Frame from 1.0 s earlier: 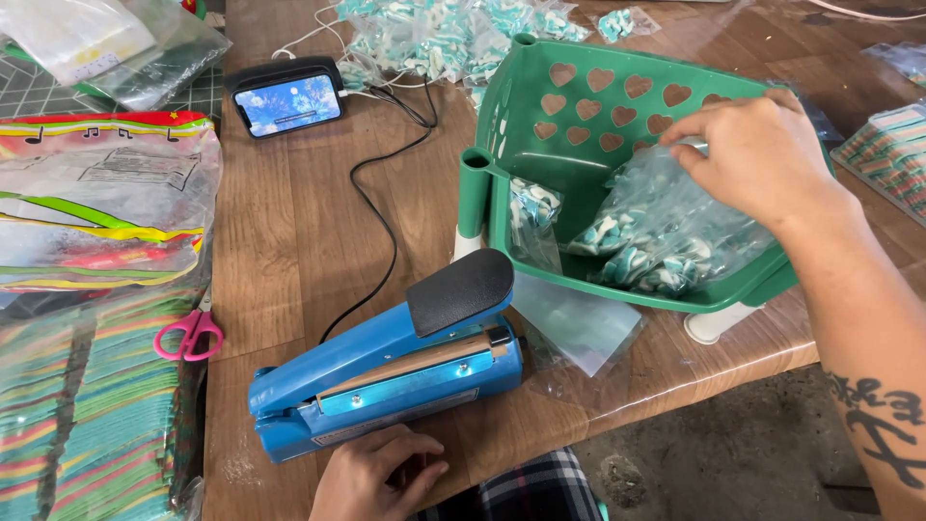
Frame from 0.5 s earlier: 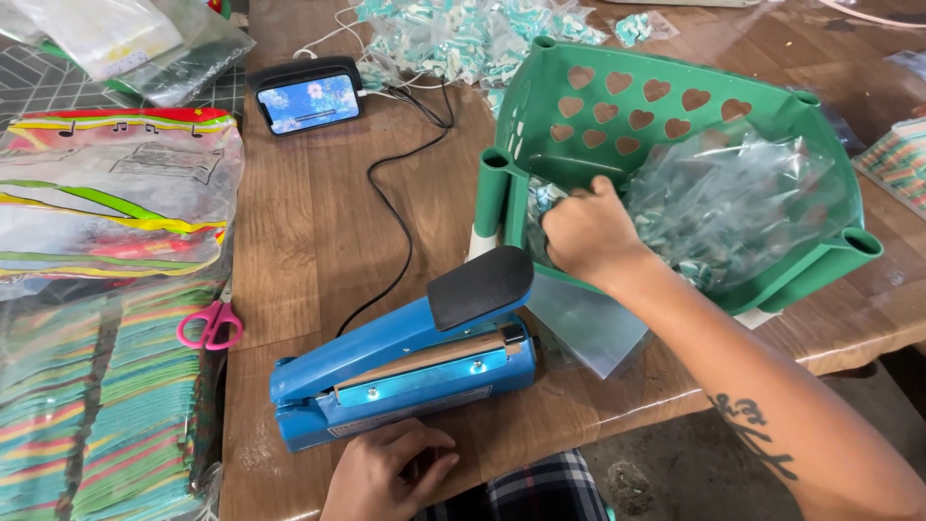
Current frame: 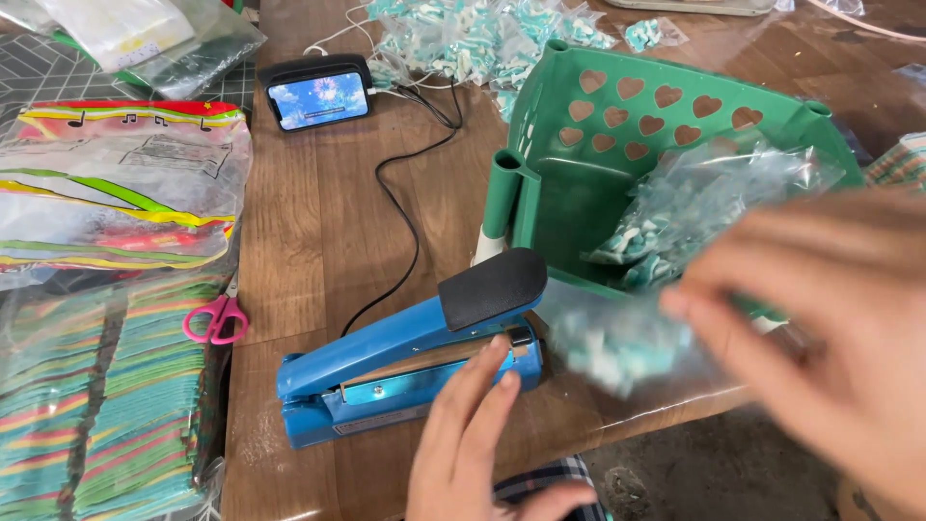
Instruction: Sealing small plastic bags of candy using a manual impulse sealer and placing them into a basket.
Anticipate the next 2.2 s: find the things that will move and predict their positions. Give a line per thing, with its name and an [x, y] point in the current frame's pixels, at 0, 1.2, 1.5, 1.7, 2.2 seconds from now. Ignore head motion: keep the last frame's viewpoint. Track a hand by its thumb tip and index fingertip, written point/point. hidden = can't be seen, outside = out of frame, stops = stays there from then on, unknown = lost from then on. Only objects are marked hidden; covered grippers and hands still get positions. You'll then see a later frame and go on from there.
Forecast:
small clear plastic bag of teal and white candy: [619, 344] [482, 452] [483, 447] stops
left hand: [597, 483]/[513, 370] [429, 434]/[467, 434] [424, 436]/[462, 435] [427, 442]/[468, 432] [426, 448]/[459, 424]
right hand: [652, 253]/[691, 279] [571, 414]/[542, 392] [585, 411]/[543, 378] [552, 421]/[523, 416] [563, 424]/[523, 420]

